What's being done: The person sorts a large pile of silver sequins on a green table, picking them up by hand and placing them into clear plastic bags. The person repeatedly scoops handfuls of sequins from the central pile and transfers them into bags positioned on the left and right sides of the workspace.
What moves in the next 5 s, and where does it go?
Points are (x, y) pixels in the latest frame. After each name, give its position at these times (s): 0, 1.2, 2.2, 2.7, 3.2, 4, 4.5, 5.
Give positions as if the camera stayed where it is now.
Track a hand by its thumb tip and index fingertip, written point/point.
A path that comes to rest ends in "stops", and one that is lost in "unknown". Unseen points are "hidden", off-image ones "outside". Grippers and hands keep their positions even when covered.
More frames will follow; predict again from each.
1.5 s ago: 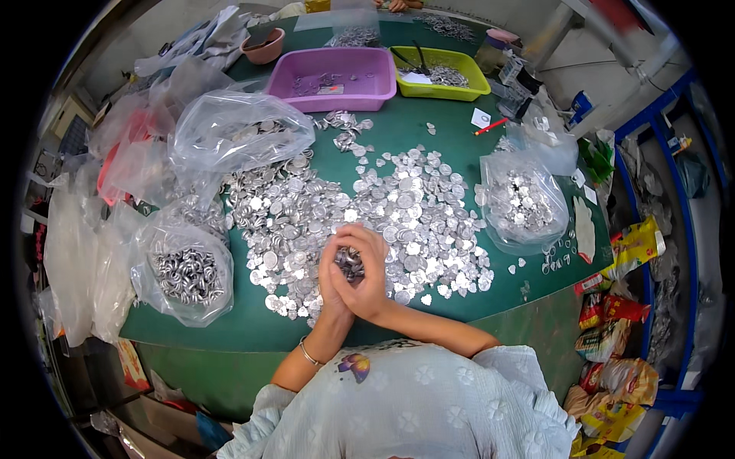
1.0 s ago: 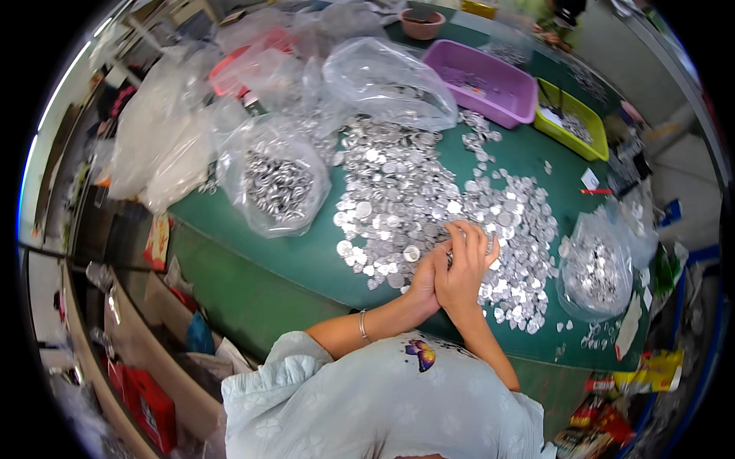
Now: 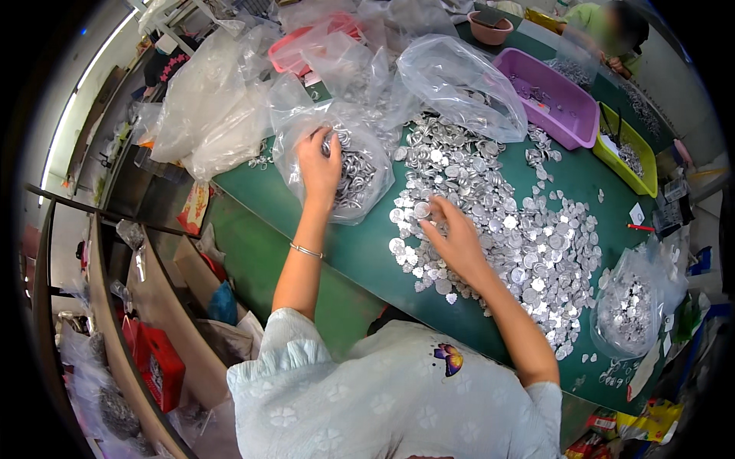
handful of silver rings: hidden hidden hidden hidden hidden (434, 206) (409, 216) hidden
left hand: (336, 137)/(329, 128) (368, 166)/(368, 151) (444, 244)/(456, 230) (444, 237)/(450, 221) (439, 225)/(443, 213) (431, 215)/(435, 204) (412, 195)/(413, 209) (423, 192)/(426, 182)
right hand: (425, 223)/(434, 198) (427, 174)/(430, 153) (475, 229)/(489, 201) (454, 251)/(463, 222) (478, 251)/(476, 242) (484, 238)/(485, 229) (505, 239)/(497, 235) (459, 201)/(462, 193)

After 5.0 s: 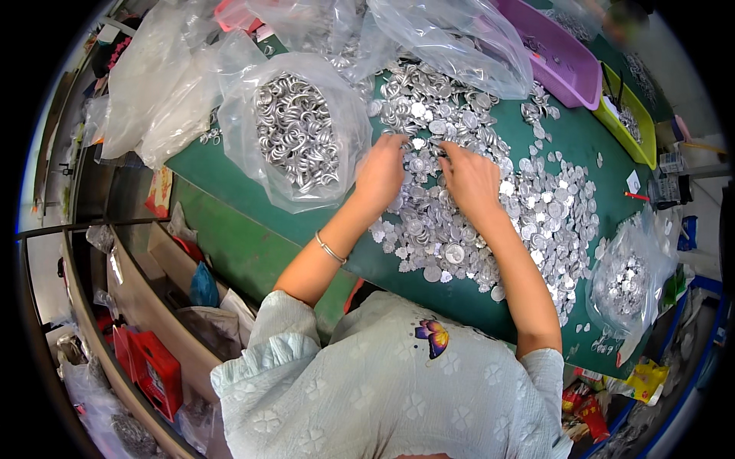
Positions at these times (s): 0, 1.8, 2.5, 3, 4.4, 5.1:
handful of silver rings: hidden (405, 145) (444, 142) (435, 149) (467, 201) (373, 187)
small bunch of silver rings: hidden hidden (521, 164) (502, 142) hidden hidden
left hand: (403, 153)/(405, 142) (419, 145)/(415, 145) (446, 152)/(442, 135) (431, 121)/(446, 136) (465, 166)/(483, 173) (359, 155)/(372, 153)
right hand: (446, 162)/(448, 153) (447, 173)/(462, 164) (531, 144)/(513, 134) (487, 140)/(496, 142) (462, 201)/(462, 178) (480, 206)/(483, 189)

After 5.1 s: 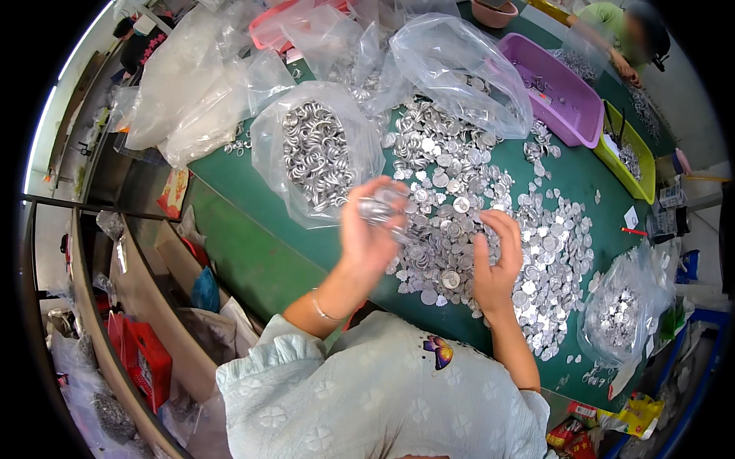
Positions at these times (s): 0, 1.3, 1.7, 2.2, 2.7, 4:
few silver metal pieces: hidden hidden hidden (459, 251) (492, 266) (302, 180)
left hand: (371, 181)/(383, 180) (436, 281)/(445, 257) (458, 272)/(466, 252) (464, 259)/(466, 248) (497, 274)/(501, 270) (316, 176)/(313, 160)
right hand: (476, 234)/(480, 219) (516, 245)/(518, 238) (518, 276)/(523, 267) (529, 304)/(539, 295) (505, 320)/(518, 303) (543, 296)/(566, 277)

